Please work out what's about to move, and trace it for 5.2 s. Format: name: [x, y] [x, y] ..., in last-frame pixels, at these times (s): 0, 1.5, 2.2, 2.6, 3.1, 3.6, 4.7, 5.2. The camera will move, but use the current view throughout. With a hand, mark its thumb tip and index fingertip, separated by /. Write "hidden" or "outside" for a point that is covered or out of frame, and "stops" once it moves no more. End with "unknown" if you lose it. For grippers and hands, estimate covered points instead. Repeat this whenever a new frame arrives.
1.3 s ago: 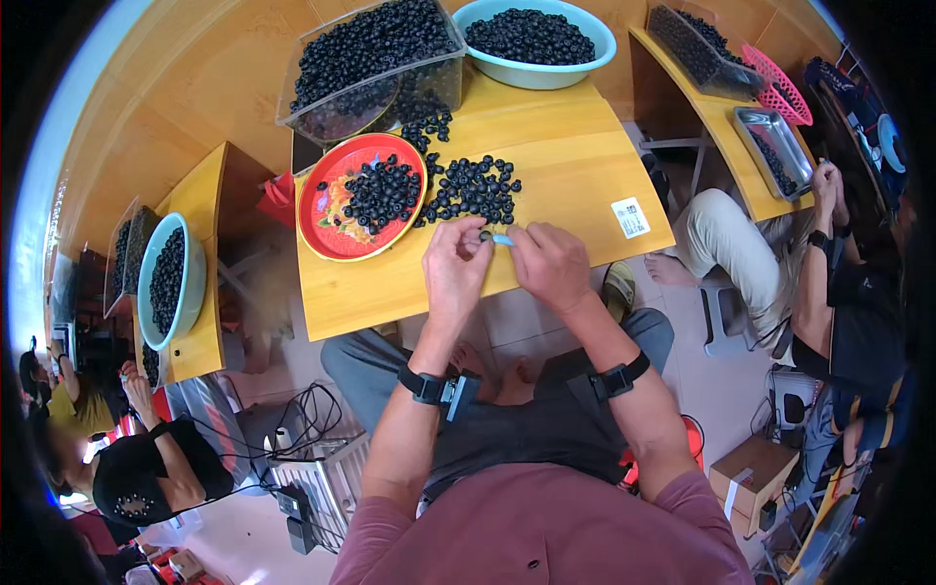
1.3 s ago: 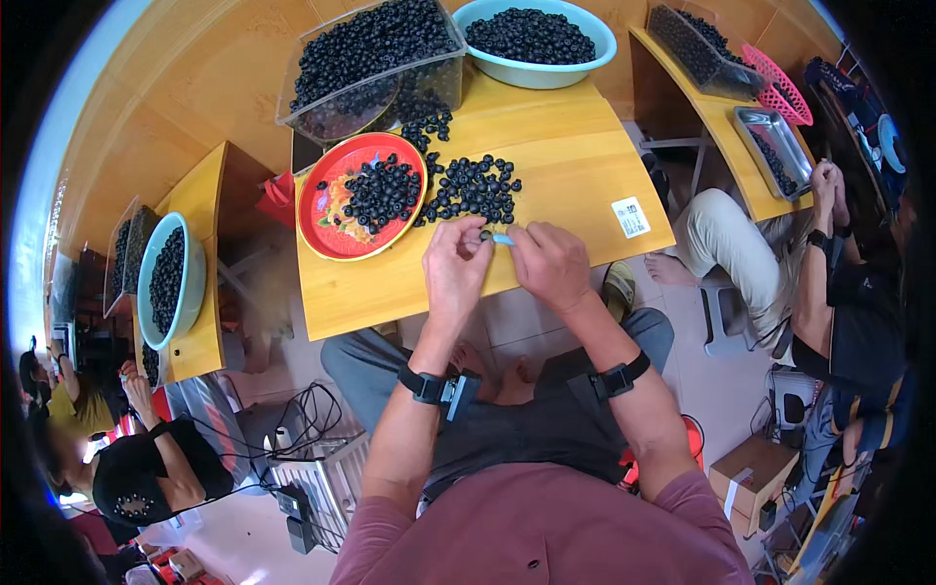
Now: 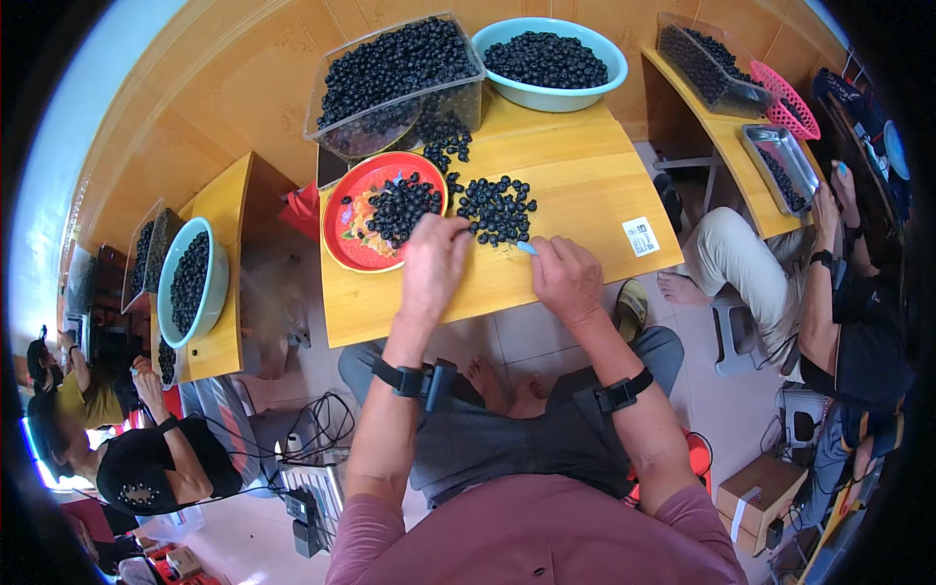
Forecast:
left hand: [460, 235]/[459, 222] [504, 258]/[500, 237] [507, 258]/[492, 246] [504, 257]/[488, 246] [503, 257]/[496, 243] [500, 254]/[494, 241] [508, 256]/[494, 243] [443, 232]/[436, 221]

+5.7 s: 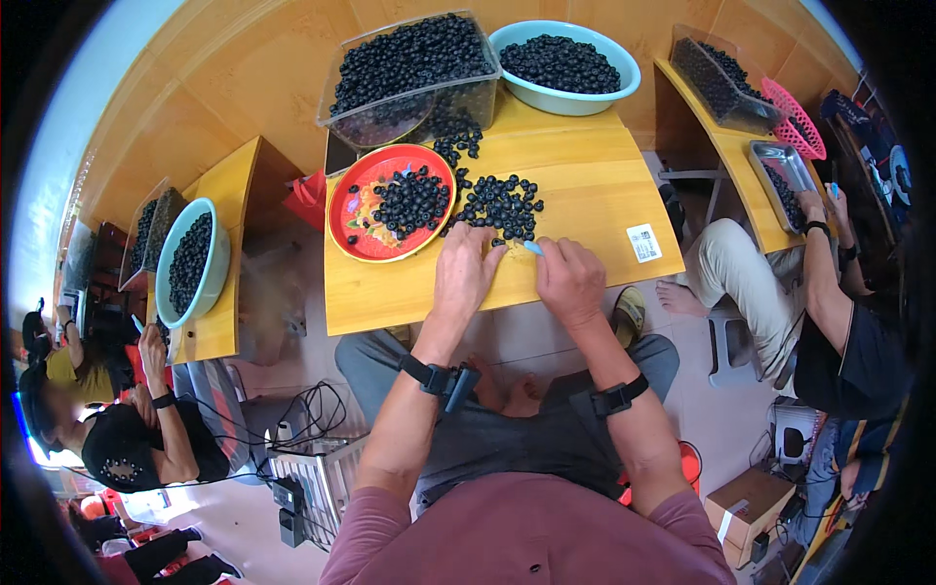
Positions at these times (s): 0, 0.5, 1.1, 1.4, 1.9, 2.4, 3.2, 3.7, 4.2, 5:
small blue-handled knife: [531, 247] [532, 246] [530, 224] [526, 231] [523, 231] [532, 221] [544, 211] stops
small black seed: [496, 243] [489, 235] [504, 217] [508, 224] [509, 227] [504, 226] hidden hidden hidden hidden
left hand: [499, 248]/[489, 234] [495, 241]/[492, 226] [506, 226]/[500, 212] [512, 230]/[505, 214] [513, 234]/[505, 216] [508, 231]/[504, 219] [519, 240]/[516, 225] [529, 236]/[525, 222] [526, 234]/[525, 223] [540, 289]/[544, 266]
right hand: [545, 251]/[545, 250] [543, 250]/[545, 248] [535, 232]/[542, 228] [535, 236]/[541, 233] [534, 235]/[540, 235] [540, 229]/[547, 231] [551, 219]/[556, 223] stops

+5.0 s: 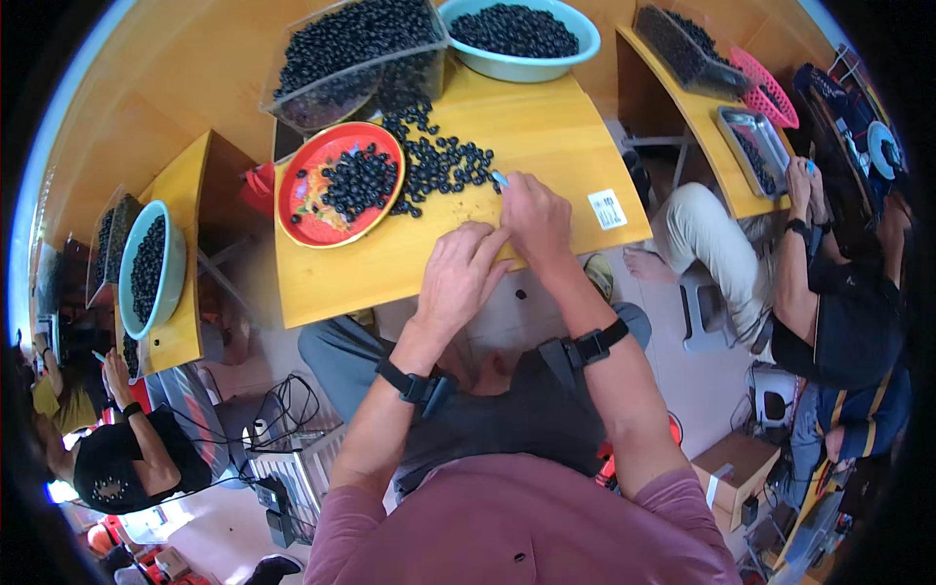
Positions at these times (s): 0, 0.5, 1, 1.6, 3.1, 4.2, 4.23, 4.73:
small blue-handled knife: [500, 180] [499, 177] [503, 179] [642, 292] hidden [500, 199] [498, 195] [486, 214]
left hand: [499, 262]/[501, 238] [438, 243]/[439, 231] [449, 233]/[444, 223] [427, 235]/[426, 229] [385, 254]/[382, 252] [451, 243]/[449, 237] [452, 242]/[450, 235] [466, 244]/[464, 221]
right hand: [509, 190]/[515, 194] [506, 185]/[513, 190] [508, 188]/[517, 190] [634, 290]/[637, 290] [585, 348]/[593, 343] [500, 210]/[505, 193] [495, 205]/[500, 190] [462, 230]/[476, 224]

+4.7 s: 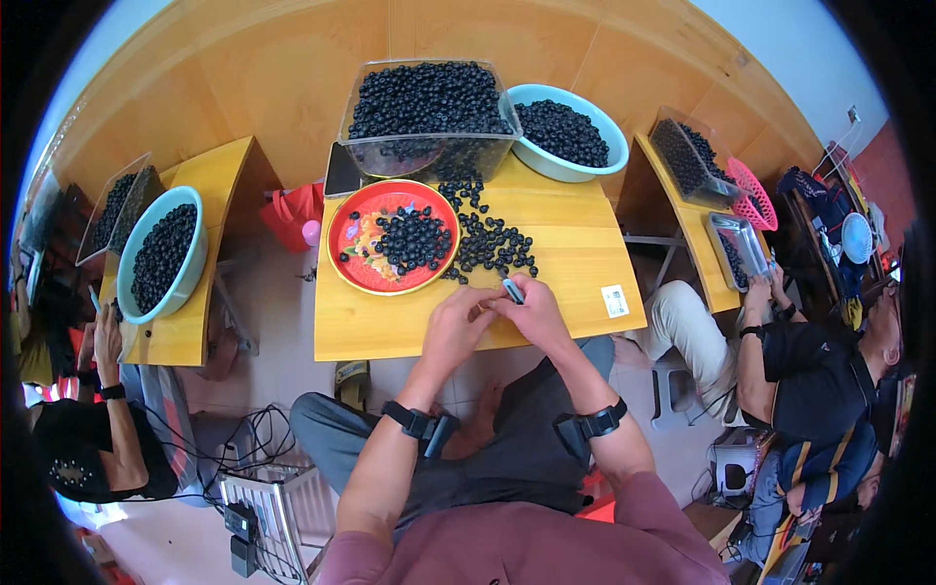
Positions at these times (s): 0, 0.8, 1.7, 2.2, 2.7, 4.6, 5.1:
small blue-handled knife: [513, 291] [544, 278] [531, 287] [524, 295] [509, 299] [516, 291] [515, 293]
left hand: [495, 315]/[497, 295] [522, 295]/[514, 283] [497, 298]/[492, 284] [494, 297]/[491, 284] [490, 298]/[487, 284] [477, 269]/[481, 254] [488, 286]/[489, 271]
right hand: [491, 302]/[502, 298] [522, 277]/[518, 283] [506, 285]/[504, 290] [530, 299]/[532, 288] [520, 306]/[520, 293] [527, 298]/[528, 297] [526, 299]/[527, 294]

